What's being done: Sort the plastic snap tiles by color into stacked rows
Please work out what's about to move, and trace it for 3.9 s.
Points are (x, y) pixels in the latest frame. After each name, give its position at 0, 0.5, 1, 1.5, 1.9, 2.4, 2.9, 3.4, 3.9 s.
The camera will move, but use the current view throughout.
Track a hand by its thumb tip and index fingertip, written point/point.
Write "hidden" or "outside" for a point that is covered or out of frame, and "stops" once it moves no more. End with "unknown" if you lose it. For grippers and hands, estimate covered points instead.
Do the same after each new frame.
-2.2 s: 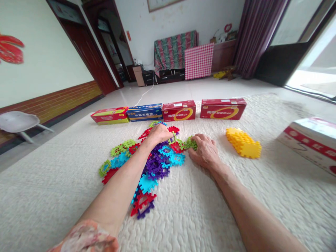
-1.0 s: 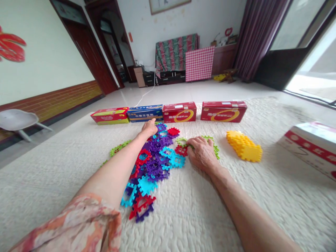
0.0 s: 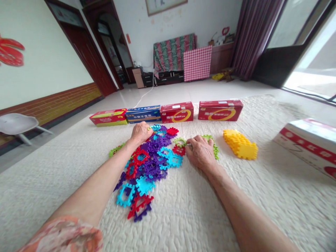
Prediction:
bunch of green snap tiles: (117, 149) (117, 149) (117, 149) (117, 149) (117, 149) (125, 145) (126, 142) (124, 140) (136, 137)
small green snap tile: (149, 129) (150, 130) (186, 139) hidden hidden hidden hidden hidden hidden
left hand: (150, 129)/(148, 133) (148, 132)/(145, 134) (176, 136)/(175, 142) (185, 159)/(182, 153) (177, 155)/(173, 153) (123, 141)/(118, 140) (126, 145)/(123, 139) (123, 143)/(124, 135) (136, 138)/(136, 128)
right hand: (187, 146)/(187, 144) (191, 145)/(188, 144) (190, 141)/(184, 139) (186, 148)/(179, 143) (187, 145)/(185, 145) (182, 145)/(179, 145) stops

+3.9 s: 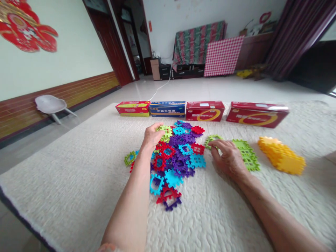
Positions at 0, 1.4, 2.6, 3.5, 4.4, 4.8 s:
bunch of green snap tiles: (165, 132) (218, 142) hidden hidden hidden hidden
green cutout snap tile: (155, 149) (155, 149) (159, 147) (194, 147) (212, 145) hidden
green round-hole snap tile: (130, 158) (130, 158) (130, 158) (130, 158) (134, 152) (206, 140)
left hand: (164, 133)/(163, 123) (185, 139)/(187, 131) (163, 148)/(164, 141) (195, 153)/(195, 134) (136, 154)/(136, 148) (214, 139)/(208, 141)
right hand: (212, 147)/(208, 147) (218, 145)/(221, 133) (212, 150)/(206, 141) (200, 152)/(195, 145) (209, 147)/(205, 141) (236, 142)/(231, 134)

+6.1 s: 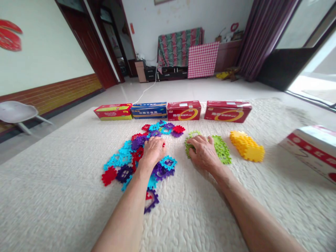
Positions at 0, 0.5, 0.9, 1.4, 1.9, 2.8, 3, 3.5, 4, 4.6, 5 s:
pile of mixed-color snap tiles: (139, 158) (141, 156) (143, 157) (146, 161) (142, 157) (136, 159) stops
pile of green snap tiles: (216, 147) (216, 147) (216, 147) (216, 147) (216, 147) (216, 147) (216, 147) (208, 148) (200, 157) (208, 171) (208, 171)
left hand: (163, 146)/(165, 146) (176, 136)/(178, 131) (186, 136)/(181, 126) (170, 139)/(169, 133) (174, 171)/(177, 164) (181, 146)/(188, 140) (186, 139)/(191, 134) (196, 141)/(196, 134) (190, 138)/(192, 139) (193, 144)/(194, 147) (193, 143)/(192, 147)
right hand: (192, 148)/(186, 144) (193, 147)/(187, 146) (193, 148)/(187, 146) (193, 147)/(187, 146) (193, 148)/(187, 146) (193, 147)/(187, 145) (193, 146)/(187, 144) (210, 134)/(207, 130) (199, 145)/(196, 144) (214, 156)/(209, 150) (217, 154)/(214, 156)

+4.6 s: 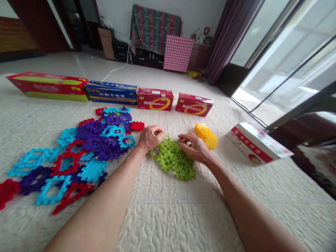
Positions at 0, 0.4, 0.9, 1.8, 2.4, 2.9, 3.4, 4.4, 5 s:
solid green snap tile: hidden (181, 146) (181, 136) (183, 141) (180, 125) (181, 124) (181, 124) hidden hidden
green lattice snap tile: hidden hidden hidden hidden (168, 141) (166, 139) (176, 137) (181, 124) (181, 124)
left hand: (163, 134)/(164, 136) (163, 133)/(162, 137) (163, 133)/(162, 138) (163, 133)/(162, 138) (164, 132)/(163, 137) (159, 127)/(163, 126) (160, 130)/(163, 127) (160, 131)/(164, 129) (154, 125)/(158, 122)
right hand: (181, 145)/(177, 140) (184, 144)/(181, 145) (189, 138)/(185, 137) (184, 148)/(179, 141) (184, 129)/(177, 122) (168, 138)/(167, 137) (180, 133)/(180, 132) (185, 127)/(181, 121) (175, 132)/(170, 127)

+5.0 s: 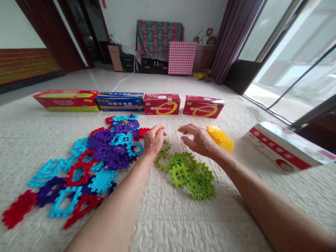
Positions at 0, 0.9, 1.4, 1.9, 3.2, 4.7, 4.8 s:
green open-frame snap tile: (166, 145) (166, 148) (173, 143) (175, 139) (191, 127) stops
green window snap tile: hidden hidden hidden (181, 162) (183, 161) (185, 146) (185, 142)
left hand: (161, 131)/(165, 128) (154, 128)/(157, 123) (156, 129)/(159, 124) (160, 131)/(162, 127) stops
right hand: (184, 137)/(178, 132) (164, 154)/(159, 145) (176, 148)/(172, 138) (179, 144)/(173, 136) (189, 160)/(184, 158) (193, 150)/(185, 149) (193, 147)/(184, 144)

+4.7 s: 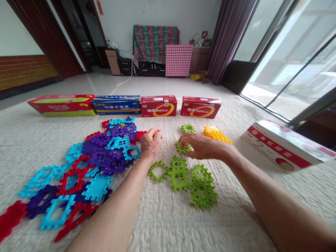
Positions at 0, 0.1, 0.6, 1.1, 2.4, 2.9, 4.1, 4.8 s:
green window snap tile: (183, 148) (183, 143) (188, 127) (189, 128) stops
green lattice snap tile: (201, 173) (201, 173) (201, 173) (201, 173) (201, 173) (194, 171) (194, 152) (192, 134)
right hand: (191, 152)/(183, 150) (191, 148)/(182, 146) (193, 131)/(186, 127) (191, 131)/(184, 129) (182, 173)/(180, 165) (183, 175)/(183, 172) (194, 151)/(196, 147) (193, 141)/(188, 132)

